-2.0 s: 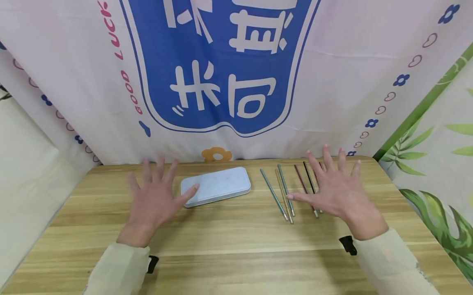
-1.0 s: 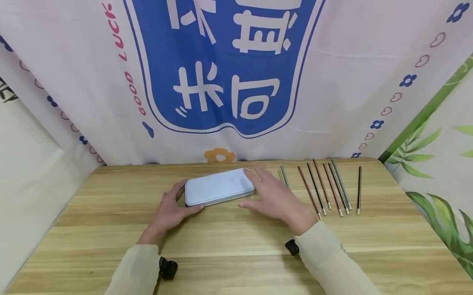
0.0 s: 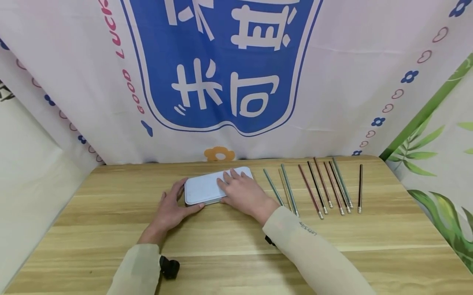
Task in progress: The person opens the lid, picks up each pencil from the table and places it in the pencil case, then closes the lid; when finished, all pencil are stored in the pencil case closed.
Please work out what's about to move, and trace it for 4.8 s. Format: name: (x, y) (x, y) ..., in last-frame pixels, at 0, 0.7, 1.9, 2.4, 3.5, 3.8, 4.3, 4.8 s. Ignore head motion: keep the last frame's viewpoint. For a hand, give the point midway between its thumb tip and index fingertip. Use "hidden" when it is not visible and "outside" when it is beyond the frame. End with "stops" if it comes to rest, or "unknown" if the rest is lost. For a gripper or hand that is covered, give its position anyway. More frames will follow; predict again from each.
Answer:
light blue pencil case: (219, 186) (220, 185) (220, 185) (219, 186) (219, 185) (219, 185) (218, 184) (217, 175)
right hand: (213, 190) (213, 189) (209, 200) (226, 187) (214, 187) (232, 180) (238, 171) (237, 154)

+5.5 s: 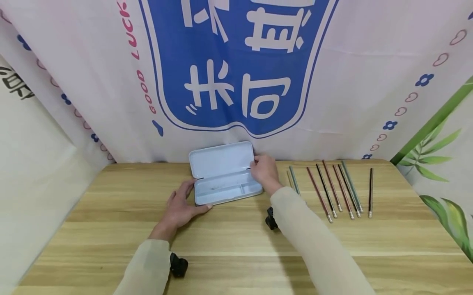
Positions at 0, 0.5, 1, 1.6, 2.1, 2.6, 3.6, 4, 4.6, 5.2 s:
black pencil: (371, 193) (371, 193) (371, 193) (371, 193) (371, 193) (371, 192) (369, 192) (365, 191) (367, 192) (370, 177)
right hand: (246, 160) (277, 155) (335, 175) (373, 195) (369, 203) (364, 208) (363, 212) (363, 212) (367, 208) (369, 200)

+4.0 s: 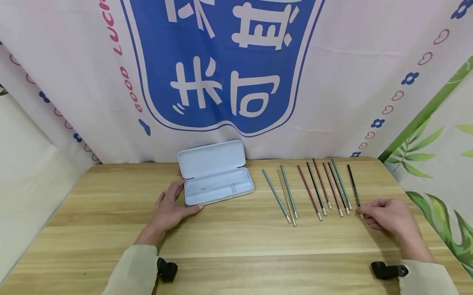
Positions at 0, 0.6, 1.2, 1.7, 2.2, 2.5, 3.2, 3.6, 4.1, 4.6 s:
black pencil: (354, 188) (355, 189) (359, 175) (341, 169) (322, 173) (308, 179) (269, 186) (242, 180) (226, 180) (217, 184)
right hand: (352, 209) (356, 205) (358, 197) (346, 195) (332, 198) (323, 200) (289, 192) (264, 178) (245, 172) (234, 175)

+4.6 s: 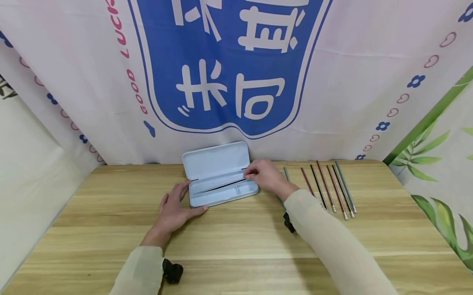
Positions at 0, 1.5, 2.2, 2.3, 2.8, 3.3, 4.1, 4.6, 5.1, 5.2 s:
teal pencil: (346, 187) (346, 187) (346, 187) (346, 187) (346, 187) (346, 187) (351, 187) (359, 190) (359, 192) (354, 190)
right hand: (238, 177) (237, 179) (292, 172) (302, 176) (330, 193) (345, 199) (349, 206) (351, 210) (353, 209) (354, 206)

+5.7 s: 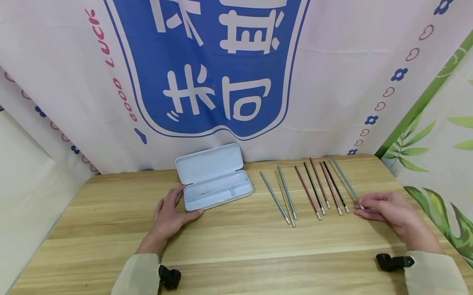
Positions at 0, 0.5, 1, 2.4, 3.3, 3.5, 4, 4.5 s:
teal pencil: (347, 183) (343, 173) (315, 171) (215, 190) stops
right hand: (348, 202) (346, 194) (327, 191) (234, 180) (232, 183) (231, 183) (238, 175) (283, 165)

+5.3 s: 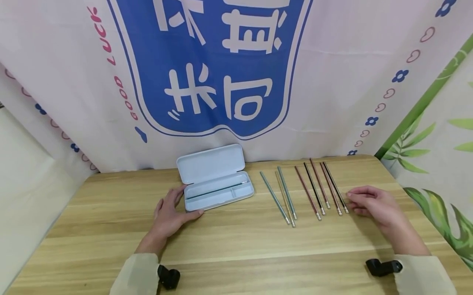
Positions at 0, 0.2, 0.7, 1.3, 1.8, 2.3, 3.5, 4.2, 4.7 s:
black pencil: (336, 188) (336, 188) (335, 187) (335, 185) (334, 185) (334, 186) (338, 180) (314, 151) (289, 137)
right hand: (337, 194) (338, 196) (337, 201) (337, 204) (337, 206) (338, 208) (343, 199) (322, 176) (299, 162)

